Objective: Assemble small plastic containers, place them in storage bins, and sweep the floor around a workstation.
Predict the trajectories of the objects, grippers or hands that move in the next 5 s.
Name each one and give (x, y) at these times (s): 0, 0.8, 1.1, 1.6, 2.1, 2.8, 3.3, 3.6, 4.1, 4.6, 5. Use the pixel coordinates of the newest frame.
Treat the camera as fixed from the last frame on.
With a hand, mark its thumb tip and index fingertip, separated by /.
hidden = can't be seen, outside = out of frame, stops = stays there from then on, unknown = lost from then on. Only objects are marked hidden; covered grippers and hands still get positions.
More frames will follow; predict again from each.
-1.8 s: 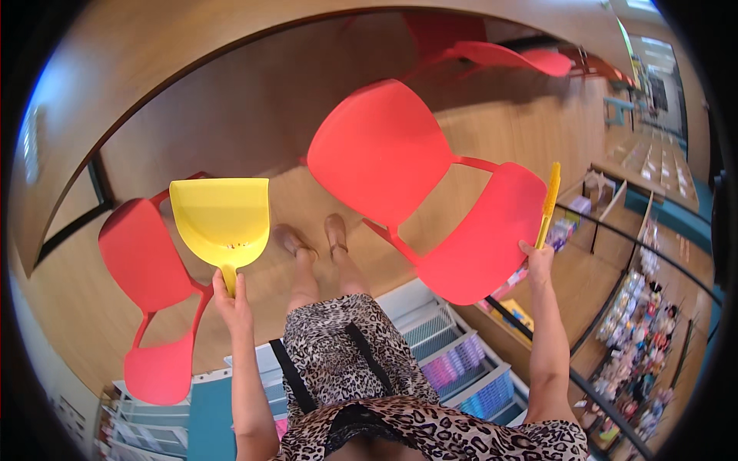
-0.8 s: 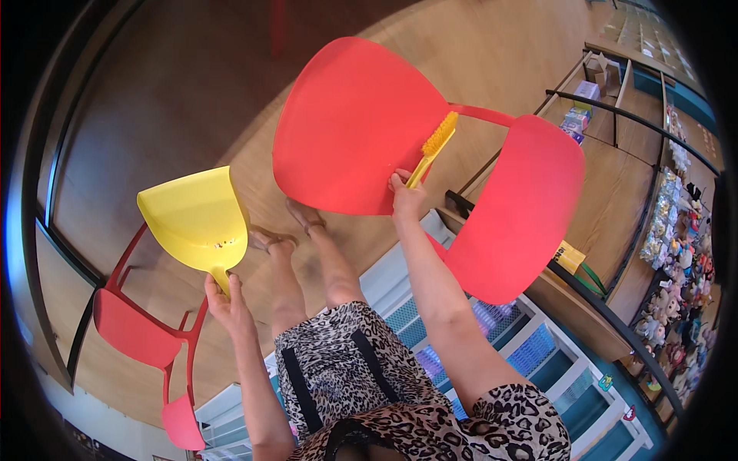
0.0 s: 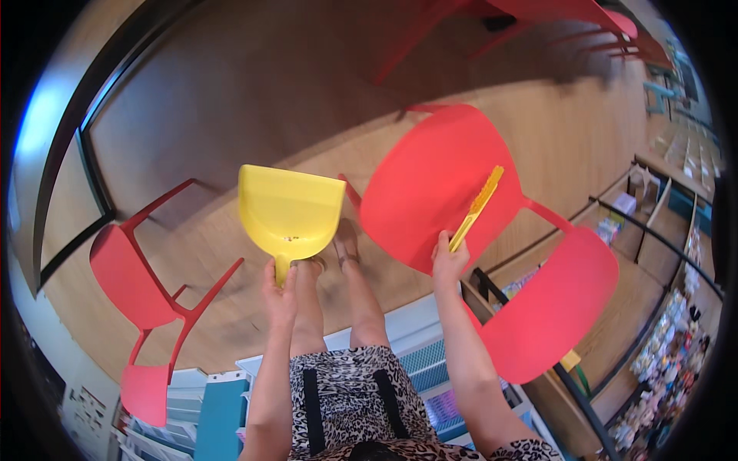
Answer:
yellow dustpan: (289, 213) (306, 181) (272, 164) (241, 152) (239, 142) (261, 126) (277, 143) (289, 143) (286, 136) (287, 144) (286, 145)
yellow hand brush: (475, 210) (375, 139) (389, 111) (412, 102) (384, 79) (386, 88) (348, 64) (361, 37) outside (328, 19) (338, 24)
left hand: (295, 267)/(281, 255) (300, 230)/(289, 217) (273, 212)/(261, 202) (256, 193)/(245, 189) (256, 180)/(245, 175) (268, 167)/(257, 161) (282, 185)/(272, 179) (289, 184)/(278, 178) stops
right hand: (443, 233)/(445, 236) (378, 186)/(379, 190) (396, 155)/(400, 155) (426, 140)/(430, 143) (392, 86)/(394, 93) (378, 99)/(386, 99) (355, 88)/(361, 84) (368, 56)/(376, 51) (359, 9)/(366, 5) (355, 23)/(352, 17) (359, 39)/(357, 31)

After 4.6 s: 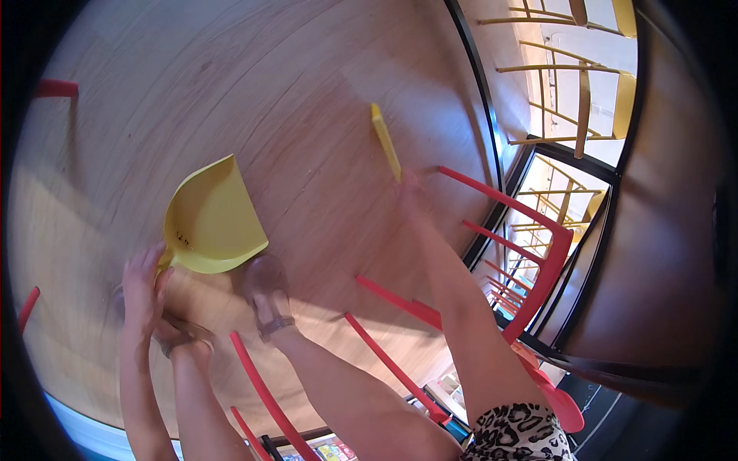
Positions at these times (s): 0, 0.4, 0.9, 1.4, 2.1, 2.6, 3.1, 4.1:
yellow dustpan: (212, 221) (210, 221) (217, 216) (215, 214) (248, 204) (253, 203) (257, 202) (183, 57)
yellow hand brush: (387, 146) (393, 171) (409, 162) (386, 173) (351, 216) (321, 222) (301, 229) outside
left hand: (165, 269)/(164, 242) (162, 269)/(162, 243) (166, 263)/(167, 237) (167, 260)/(168, 234) (202, 227)/(203, 216) (206, 228)/(210, 209) (207, 225)/(215, 208) (151, 119)/(141, 99)
right hand: (394, 183)/(400, 175) (383, 206)/(392, 199) (403, 196)/(411, 190) (380, 209)/(389, 201) (338, 253)/(348, 246) (314, 266)/(324, 256) (303, 274)/(312, 261) outside/(326, 1)

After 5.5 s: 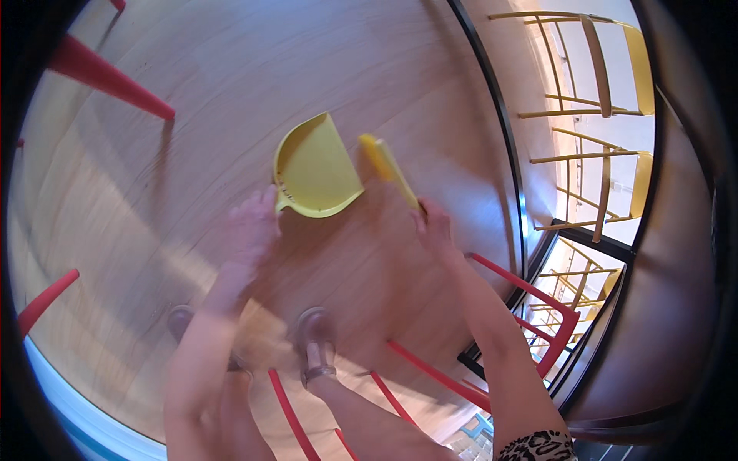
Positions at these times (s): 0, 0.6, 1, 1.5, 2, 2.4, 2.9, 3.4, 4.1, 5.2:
yellow dustpan: (315, 169) (263, 222) (214, 227) (142, 210) (109, 173) (108, 168) (108, 160) (109, 163) (97, 165) (147, 241)
yellow hand brush: (392, 173) (344, 188) (269, 208) (153, 122) (167, 59) (128, 106) (147, 44) (124, 132) (86, 85) (190, 219)
left hand: (276, 214)/(272, 190) (226, 282)/(214, 257) (198, 287)/(184, 269) (147, 275)/(130, 261) (112, 230)/(102, 218) (114, 222)/(105, 214) (112, 214)/(101, 204) (113, 214)/(104, 205) (107, 216)/(96, 210) (148, 296)/(133, 277)
right hand: (417, 210)/(423, 202) (361, 234)/(366, 222) (304, 249)/(304, 235) (172, 184)/(183, 162) (161, 97)/(180, 83) (161, 125)/(164, 116) (153, 81)/(166, 67) (164, 150)/(159, 136) (115, 88)/(114, 82) (240, 240)/(235, 226)

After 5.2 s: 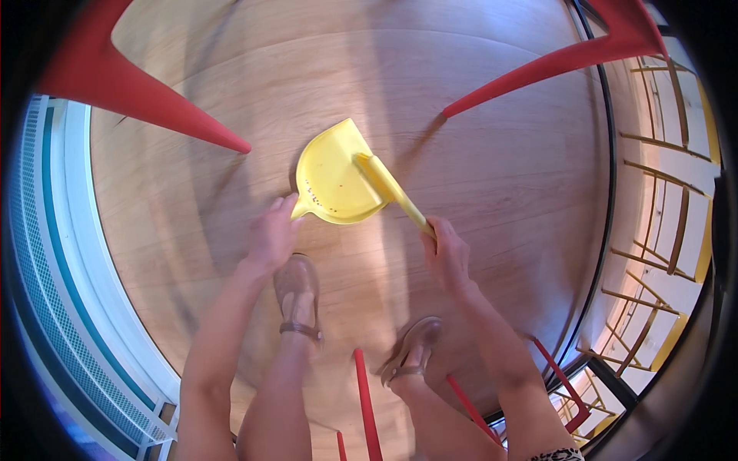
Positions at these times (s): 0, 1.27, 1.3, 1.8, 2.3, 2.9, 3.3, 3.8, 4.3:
yellow dustpan: (338, 179) (314, 146) (314, 145) (311, 144) (316, 142) (318, 149) (270, 224) (282, 240) (274, 244)
yellow hand brush: (393, 191) (388, 118) (386, 107) (355, 97) (404, 112) (441, 168) (376, 265) (314, 277) (352, 250)
left hand: (300, 221)/(295, 196) (305, 202)/(291, 185) (304, 201)/(290, 184) (302, 201)/(290, 184) (298, 196)/(287, 178) (292, 210)/(279, 189) (227, 263)/(222, 240) (234, 263)/(236, 242) (232, 280)/(227, 258)
right hand: (428, 234)/(433, 222) (422, 150)/(424, 141) (419, 138)/(421, 129) (405, 111)/(399, 99) (434, 151)/(435, 138) (450, 221)/(448, 211) (392, 302)/(397, 292) (331, 322)/(337, 311) (362, 301)/(366, 287)

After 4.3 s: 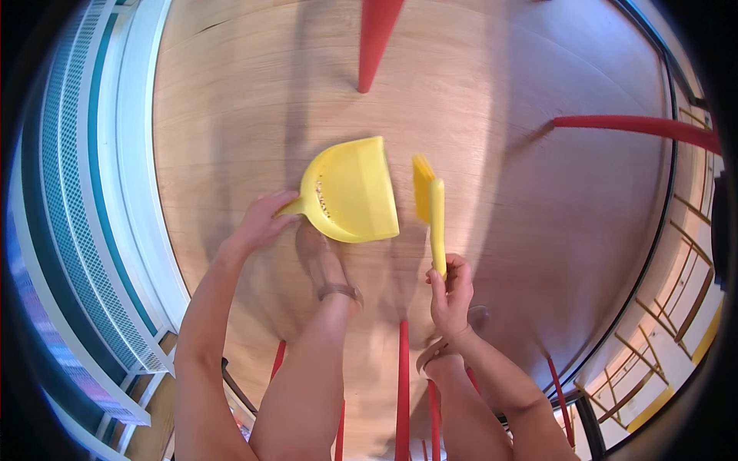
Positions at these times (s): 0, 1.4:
yellow dustpan: (349, 192) (315, 179)
yellow hand brush: (436, 219) (356, 242)
left hand: (293, 218)/(294, 194) (270, 211)/(270, 188)
right hand: (431, 273)/(439, 259) (390, 289)/(395, 272)

